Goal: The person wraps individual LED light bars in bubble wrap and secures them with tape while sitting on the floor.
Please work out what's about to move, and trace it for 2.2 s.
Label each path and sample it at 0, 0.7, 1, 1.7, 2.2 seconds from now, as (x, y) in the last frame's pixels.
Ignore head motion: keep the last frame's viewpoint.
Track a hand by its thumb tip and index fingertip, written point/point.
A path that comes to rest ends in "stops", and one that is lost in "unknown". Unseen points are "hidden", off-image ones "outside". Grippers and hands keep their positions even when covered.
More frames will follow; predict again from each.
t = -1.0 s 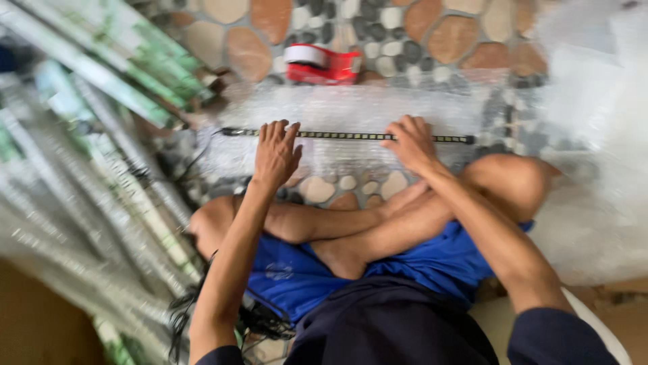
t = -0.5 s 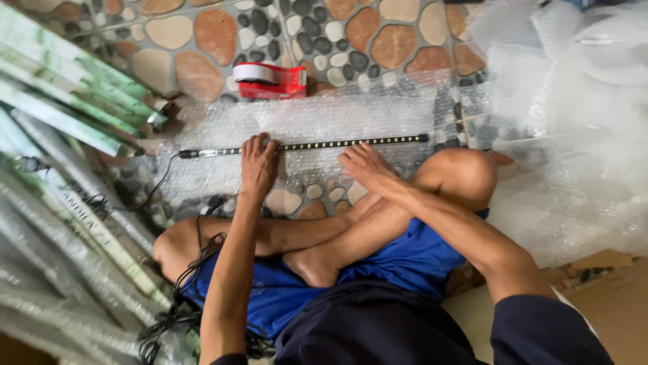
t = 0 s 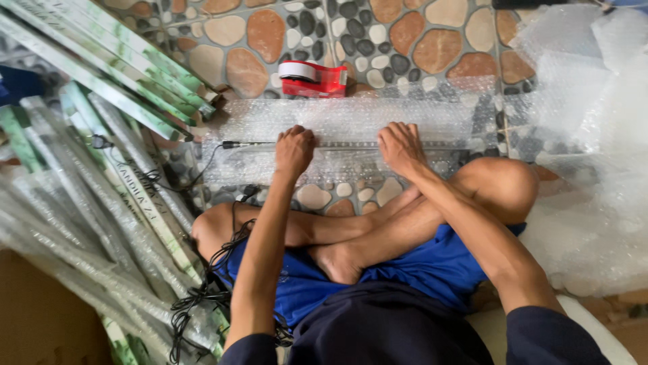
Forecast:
black LED light bar with cord: (346, 145) (335, 150) (335, 148) (343, 141) (338, 122)
left hand: (322, 140)/(317, 141) (256, 143)/(243, 141) (193, 135)/(187, 138) (332, 138)/(312, 137) (336, 140)/(330, 124)
right hand: (375, 144)/(379, 142) (388, 152)/(397, 138) (390, 152)/(397, 137) (364, 141)/(372, 144) (354, 127)/(353, 108)

